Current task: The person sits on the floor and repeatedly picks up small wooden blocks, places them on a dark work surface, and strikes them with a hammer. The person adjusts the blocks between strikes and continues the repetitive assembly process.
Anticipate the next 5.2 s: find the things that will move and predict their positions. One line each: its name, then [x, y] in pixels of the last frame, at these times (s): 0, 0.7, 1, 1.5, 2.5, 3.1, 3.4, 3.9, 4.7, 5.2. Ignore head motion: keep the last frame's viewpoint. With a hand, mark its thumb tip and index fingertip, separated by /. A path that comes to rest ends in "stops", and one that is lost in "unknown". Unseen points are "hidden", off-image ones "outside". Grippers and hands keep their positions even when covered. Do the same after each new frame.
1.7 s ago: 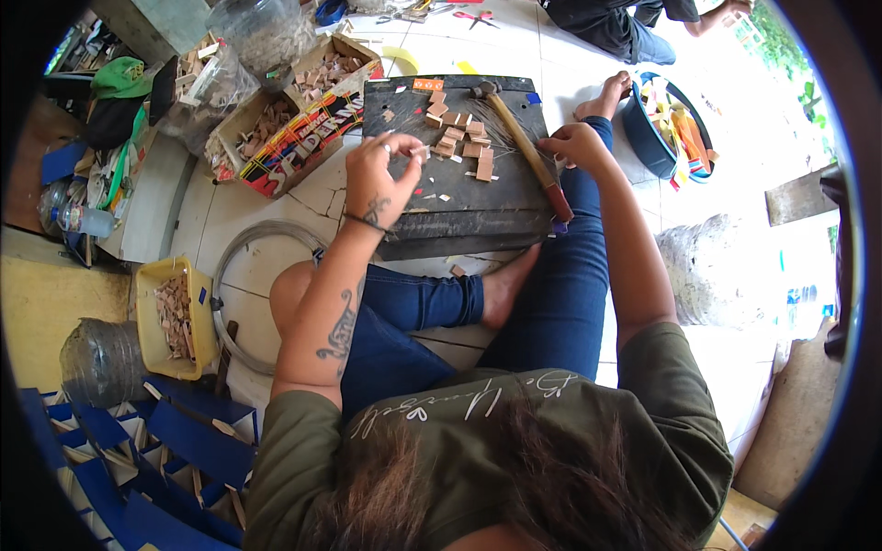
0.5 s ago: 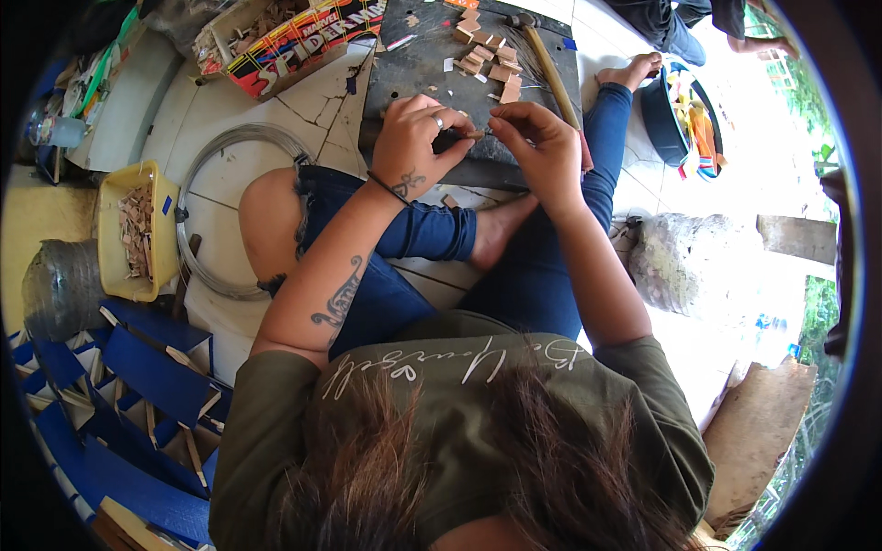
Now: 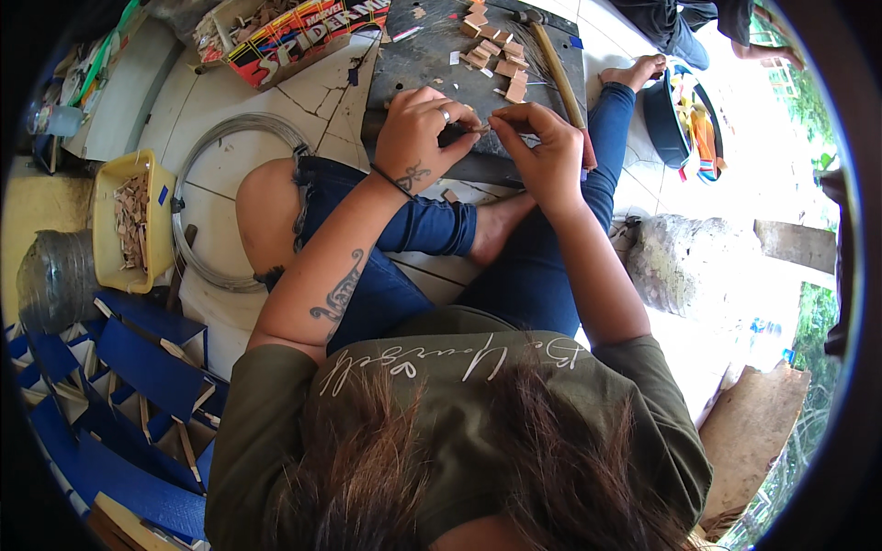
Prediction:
hammer with wooden handle: [561, 83] [561, 83] [560, 82] [561, 176] [568, 182] [571, 187] [573, 186] [574, 188] [584, 63] [576, 58]
left hand: [475, 135]/[474, 126] [487, 127]/[479, 123] [486, 125]/[480, 127] [485, 124]/[476, 126] [482, 125]/[476, 127] [482, 126]/[474, 128] [483, 125]/[475, 127] [483, 125]/[475, 127] [282, 107]/[273, 97] [160, 165]/[137, 153]
right hand: [493, 122]/[498, 115] [491, 121]/[500, 109] [561, 109]/[573, 93] [591, 237]/[586, 191] [588, 249]/[589, 199] [590, 244]/[592, 197] [590, 248]/[594, 202] [592, 245]/[594, 201] [579, 86]/[582, 69] [536, 63]/[546, 58]

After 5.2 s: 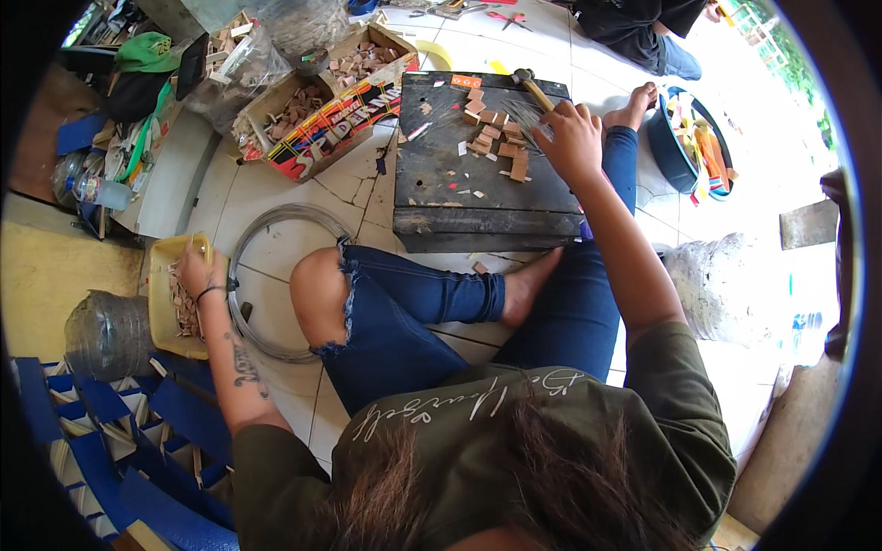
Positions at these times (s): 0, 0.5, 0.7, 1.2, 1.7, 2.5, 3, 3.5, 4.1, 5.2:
hammer with wooden handle: [551, 113] [551, 113] [551, 113] [551, 113] [551, 113] [551, 113] [551, 113] [551, 113] [562, 134] [585, 257]
small wooden block: [470, 117] [471, 110] [468, 121] [497, 203] [505, 213] [505, 212] stops
thin metal wire pin: hidden hidden hidden hidden [542, 192] [518, 207] [516, 208] [513, 207] hidden hidden
left hand: [214, 248]/[190, 235] [463, 129]/[474, 112] [463, 131]/[465, 119] [493, 209]/[492, 203] [503, 217]/[499, 213] [504, 218]/[500, 211] [504, 217]/[501, 211] [504, 217]/[501, 211] [513, 209]/[509, 208] [511, 207]/[504, 209]
right hand: [536, 132]/[544, 124] [549, 126]/[553, 125] [566, 158]/[567, 159] [555, 195]/[557, 190] [540, 183]/[541, 179] [524, 202]/[525, 195] [522, 205]/[527, 201] [520, 207]/[524, 201] [555, 167]/[569, 136] [608, 308]/[609, 263]

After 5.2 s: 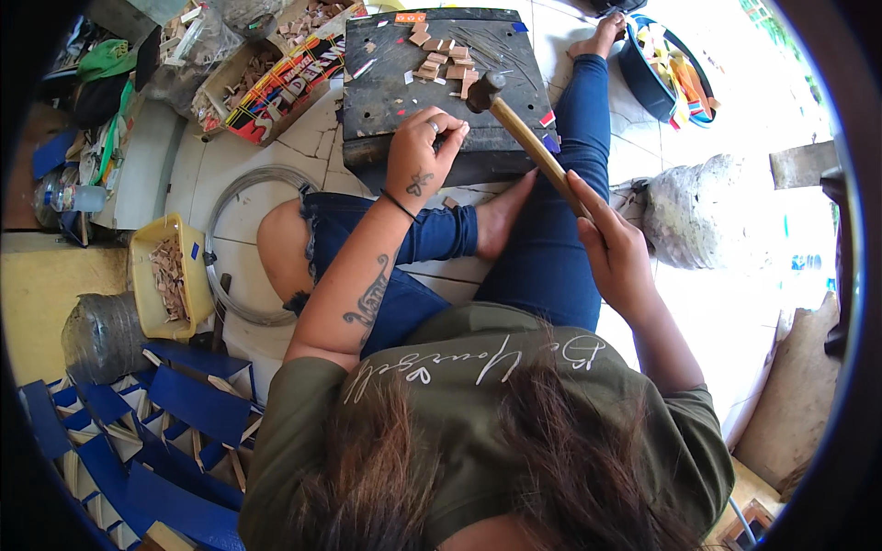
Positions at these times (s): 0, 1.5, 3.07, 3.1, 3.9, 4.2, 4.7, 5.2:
hammer with wooden handle: [540, 154] [526, 60] [517, 60] [517, 60] [527, 68] [535, 80] [531, 151] [525, 151]
small wooden block: [464, 128] [454, 145] [468, 162] [469, 161] [458, 123] stops
thin metal wire pin: hidden [452, 114] [472, 137] [473, 135] hidden hidden hidden hidden
left hand: [466, 128]/[459, 131] [452, 131]/[456, 131] [460, 144]/[493, 181] [462, 144]/[494, 178] [456, 127]/[453, 127] stops
right hand: [584, 220]/[576, 168] [542, 87]/[540, 61] [475, 111]/[469, 133] [475, 112]/[469, 131] [541, 91]/[546, 72] [569, 146]/[564, 115] [577, 216]/[564, 164] [578, 216]/[564, 164]

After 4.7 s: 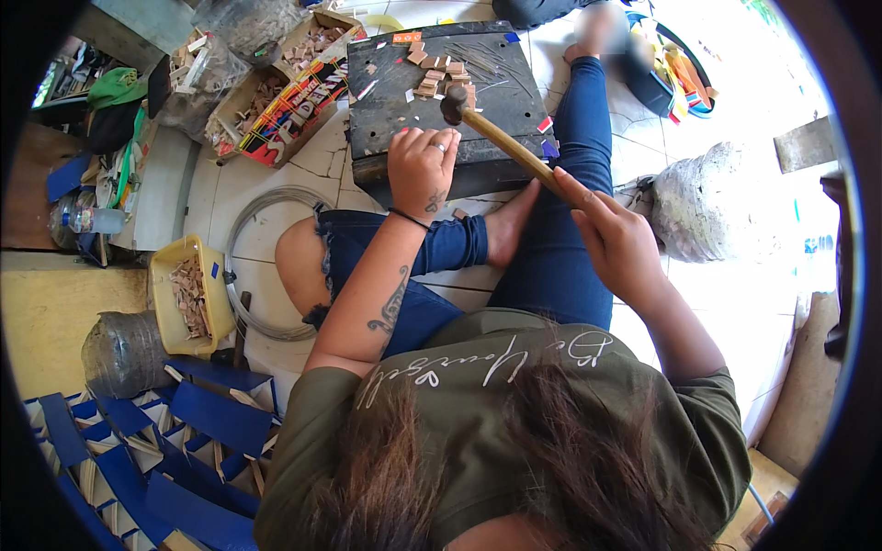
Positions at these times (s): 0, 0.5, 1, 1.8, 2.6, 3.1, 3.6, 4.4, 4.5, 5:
hammer with wooden handle: [524, 157] [519, 157] [517, 158] [514, 165] [520, 151] [546, 84] [514, 64] stops
left hand: [458, 136]/[453, 138] [458, 137]/[453, 138] [458, 138]/[454, 140] [459, 141]/[456, 140] [459, 139]/[457, 138] [460, 141]/[457, 133] [225, 236]/[215, 233] [294, 139]/[278, 120] [362, 108]/[353, 87] [436, 91]/[425, 81]
right hand: [577, 217]/[559, 167] [578, 216]/[560, 167] [578, 214]/[559, 166] [578, 214]/[555, 168] [585, 215]/[567, 168] [585, 143]/[576, 102] [532, 92]/[537, 74] [494, 60]/[496, 60] [493, 54]/[496, 57] [507, 55]/[503, 60]

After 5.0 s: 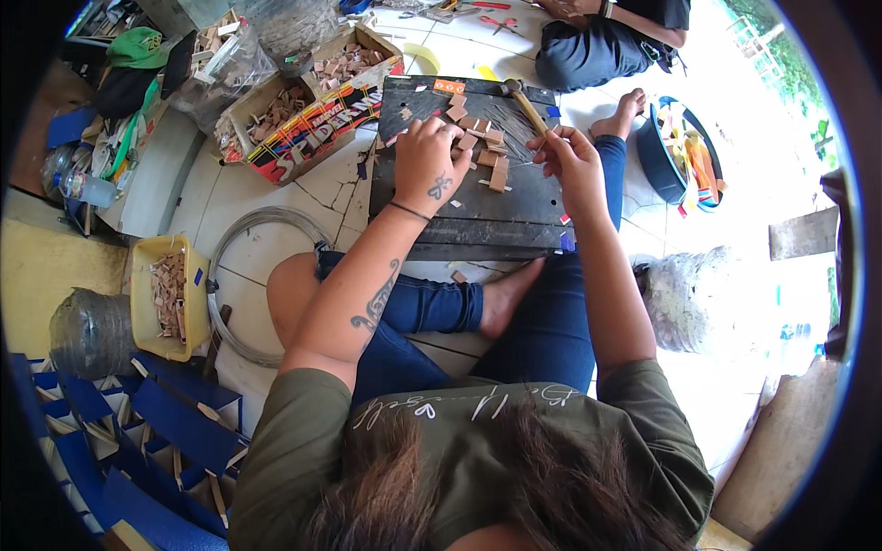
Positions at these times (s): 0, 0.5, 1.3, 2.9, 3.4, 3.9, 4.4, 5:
hammer with wooden handle: [542, 129] [542, 129] [542, 129] [542, 129] [542, 129] [553, 145] [568, 215] [565, 251]
small wooden block: [464, 143] [475, 216] [478, 213] [484, 219] [483, 217] stops
thin metal wire pin: [528, 149] [494, 183] [517, 205] [493, 212] [490, 218] hidden hidden hidden
left hand: [466, 152]/[457, 138] [475, 219]/[474, 212] [482, 215]/[482, 204] [483, 225]/[481, 217] [486, 222]/[482, 217] [491, 213]/[486, 216] [488, 210]/[481, 212] [486, 208]/[480, 211]
right hand: [547, 132]/[542, 136] [516, 180]/[511, 178] [523, 195]/[528, 190] [499, 208]/[505, 198] [495, 207]/[498, 197] [564, 173]/[573, 145] [595, 275]/[590, 238] [601, 317]/[599, 280]

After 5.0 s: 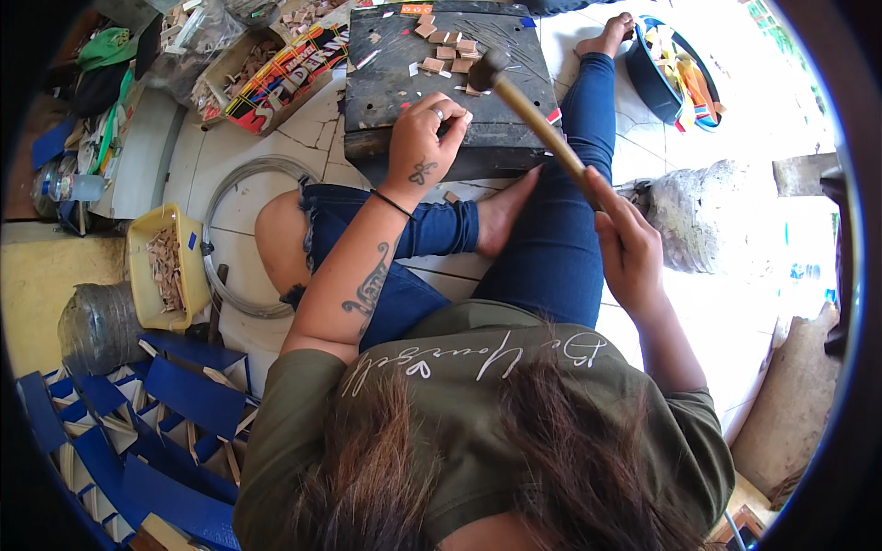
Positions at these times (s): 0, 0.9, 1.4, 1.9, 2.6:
hammer with wooden handle: [549, 135] [533, 64] [528, 55] stops
thin metal wire pin: hidden [458, 102] [479, 101] [481, 103] [473, 104]
left hand: [466, 115]/[460, 118] [460, 115]/[454, 114] [472, 113]/[484, 126] [474, 117]/[484, 142] [467, 125]/[465, 121]
right hand: [602, 214]/[593, 169] [547, 91]/[550, 67] [475, 89]/[476, 88] [486, 89]/[486, 99] [479, 94]/[485, 89]

